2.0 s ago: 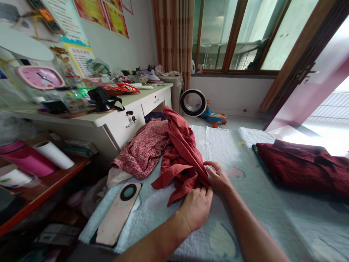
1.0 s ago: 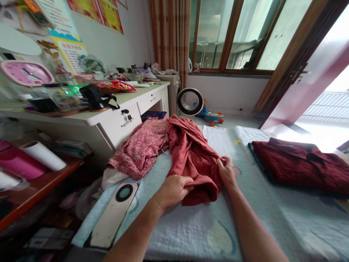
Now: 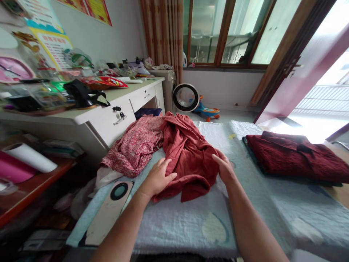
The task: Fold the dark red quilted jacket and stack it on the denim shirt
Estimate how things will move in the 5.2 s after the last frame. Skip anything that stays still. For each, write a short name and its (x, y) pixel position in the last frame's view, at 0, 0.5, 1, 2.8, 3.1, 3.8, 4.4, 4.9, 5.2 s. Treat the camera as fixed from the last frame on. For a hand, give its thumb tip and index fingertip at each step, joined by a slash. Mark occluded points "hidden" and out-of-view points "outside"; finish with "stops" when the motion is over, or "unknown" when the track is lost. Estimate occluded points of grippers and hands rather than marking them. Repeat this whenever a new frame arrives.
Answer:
rust-red shirt jacket: (187, 157) (183, 159) (183, 158) (224, 152) (209, 151) (200, 151) (190, 172) (191, 175) (189, 176)
left hand: (175, 173)/(172, 160) (187, 165)/(186, 156) (187, 166)/(188, 157) (190, 152)/(195, 150) (194, 150)/(205, 140) (193, 118)/(198, 118) (191, 160)/(183, 142) (183, 166)/(175, 143) (185, 178)/(179, 160)
right hand: (212, 155)/(210, 149) (194, 173)/(189, 157) (198, 164)/(193, 156) unknown

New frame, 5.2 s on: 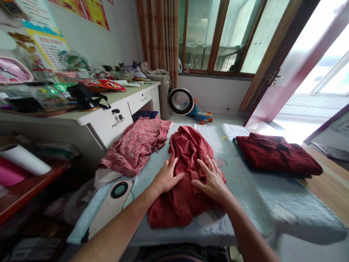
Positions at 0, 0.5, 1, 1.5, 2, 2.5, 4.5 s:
rust-red shirt jacket: (187, 173) (189, 172) (188, 171) (184, 173) (186, 179) (182, 181) (186, 166)
left hand: (183, 175)/(177, 159) (182, 176)/(187, 166) (180, 186)/(179, 173) (164, 173)/(168, 166) (152, 179)/(156, 171) (169, 139)/(171, 139) (175, 121)/(171, 107)
right hand: (194, 181)/(198, 161) (202, 174)/(194, 172) (193, 191)/(194, 177) (208, 181)/(201, 177) (242, 185)/(235, 184) (198, 142)/(198, 136) (212, 120)/(210, 116)

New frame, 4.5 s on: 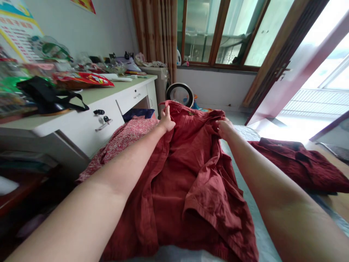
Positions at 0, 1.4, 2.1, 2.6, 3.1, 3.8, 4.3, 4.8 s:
rust-red shirt jacket: (185, 178) (178, 177) (170, 176) (170, 176) (171, 182) (173, 181) (171, 178) (180, 184)
left hand: (172, 124)/(168, 107) (192, 219)/(196, 191) (186, 205)/(196, 194) (188, 201)/(192, 187) (192, 210)/(197, 197) (195, 213)/(204, 201) (204, 229)/(217, 226) (234, 256)/(243, 226)

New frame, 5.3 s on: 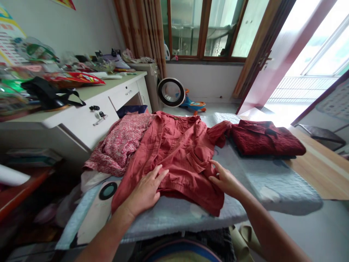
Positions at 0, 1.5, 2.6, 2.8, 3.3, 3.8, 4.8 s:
left hand: (155, 190)/(168, 171) (160, 185)/(168, 176) (201, 162)/(205, 161) (202, 159)/(204, 158) (205, 166)/(206, 164) (208, 165)/(210, 162) (205, 169)/(207, 168)
right hand: (211, 176)/(209, 161) (216, 174)/(210, 170) (212, 163)/(209, 164) (211, 165)/(209, 162) (208, 167)/(207, 166) (210, 168)/(209, 170) (210, 169)/(207, 169)

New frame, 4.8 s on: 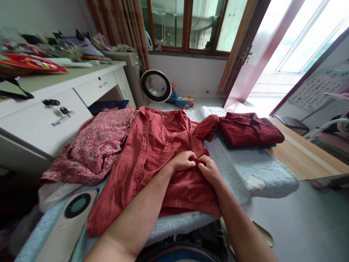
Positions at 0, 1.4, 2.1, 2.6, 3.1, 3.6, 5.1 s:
rust-red shirt jacket: (161, 160) (162, 161) (162, 160) (164, 161) (164, 160) (162, 161) (163, 170)
left hand: (194, 165)/(196, 163) (193, 162)/(196, 161) (190, 156)/(195, 151) (192, 156)/(195, 154) (192, 157)/(192, 149) (187, 154)/(187, 148) (177, 153)/(178, 135)
right hand: (199, 164)/(197, 165) (204, 164)/(201, 165) (210, 161)/(204, 156) (205, 144)/(205, 145) (196, 157)/(195, 147) (199, 182)/(199, 165) (201, 172)/(196, 168)

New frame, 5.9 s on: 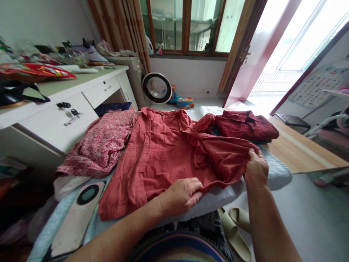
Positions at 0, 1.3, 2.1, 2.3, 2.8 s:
left hand: (200, 195)/(200, 197) (197, 178)/(200, 179) (184, 186)/(184, 167) (179, 188)/(179, 168) (123, 180)/(120, 166)
right hand: (249, 148)/(248, 144) (211, 180)/(211, 172) (225, 172)/(221, 171) (218, 175)/(216, 173) (188, 183)/(183, 173)

